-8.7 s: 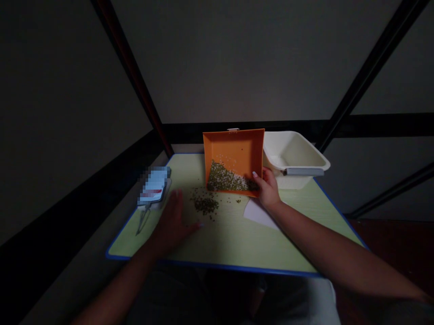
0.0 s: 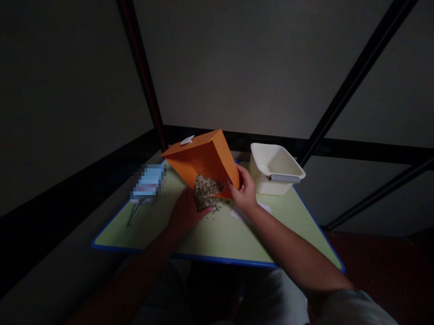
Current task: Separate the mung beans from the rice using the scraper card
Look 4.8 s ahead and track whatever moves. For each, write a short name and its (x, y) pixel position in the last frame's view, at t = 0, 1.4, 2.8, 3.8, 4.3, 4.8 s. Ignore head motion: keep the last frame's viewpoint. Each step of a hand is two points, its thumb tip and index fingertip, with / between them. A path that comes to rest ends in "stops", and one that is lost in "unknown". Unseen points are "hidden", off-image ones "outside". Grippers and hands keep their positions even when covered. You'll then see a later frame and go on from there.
orange plastic tray: (202, 163) (209, 160) (210, 159) (205, 162) stops
right hand: (226, 181)/(232, 166) (231, 179)/(237, 164) (232, 178)/(239, 162) (231, 184)/(235, 164) stops

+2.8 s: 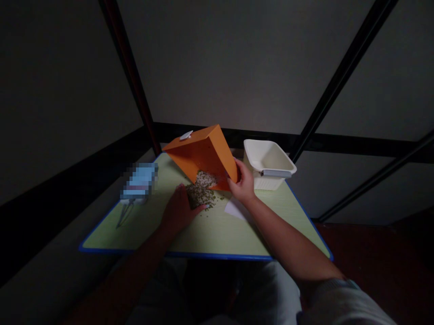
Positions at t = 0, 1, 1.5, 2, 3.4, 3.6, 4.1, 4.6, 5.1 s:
orange plastic tray: (202, 157) (197, 160) (193, 163) (195, 162) (196, 162) (195, 162) (198, 161) (206, 147) (216, 151)
right hand: (225, 175)/(231, 159) (223, 181)/(227, 161) (221, 187)/(224, 164) (223, 185)/(225, 163) (225, 184)/(228, 160) (225, 185)/(229, 160) (229, 183)/(232, 158) (236, 174)/(241, 150) (240, 161)/(244, 149)

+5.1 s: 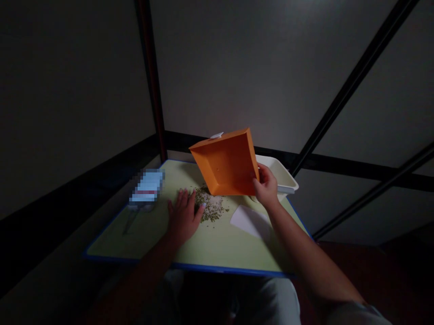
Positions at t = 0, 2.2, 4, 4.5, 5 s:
orange plastic tray: (227, 163) (200, 164) (206, 167) (206, 165) (206, 163)
white scraper card: (250, 222) (247, 216) (194, 164) (193, 174) (197, 181)
left hand: (203, 207)/(196, 194) (180, 167)/(177, 163) (184, 169)/(184, 166) unknown
right hand: (250, 175)/(253, 164) (250, 231)/(252, 208) (207, 164)/(206, 164) (205, 175)/(204, 174) (208, 182)/(208, 186)

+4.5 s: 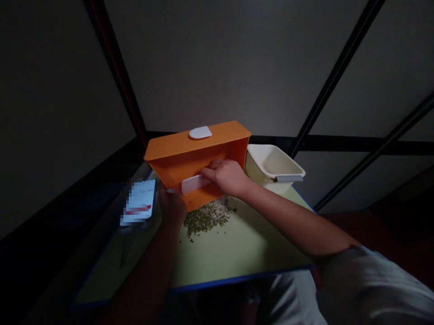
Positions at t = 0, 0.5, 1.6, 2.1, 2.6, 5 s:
orange plastic tray: (205, 165) (204, 163) hidden (205, 166) (203, 164) (194, 163)
white scraper card: (195, 183) (201, 191) (202, 185) (202, 185) (202, 197) (235, 195)
right hand: (206, 177)/(204, 176) (211, 185)/(211, 188) (217, 179)/(213, 182) (218, 181)/(214, 181) (214, 194)/(213, 195) (248, 195)/(249, 198)

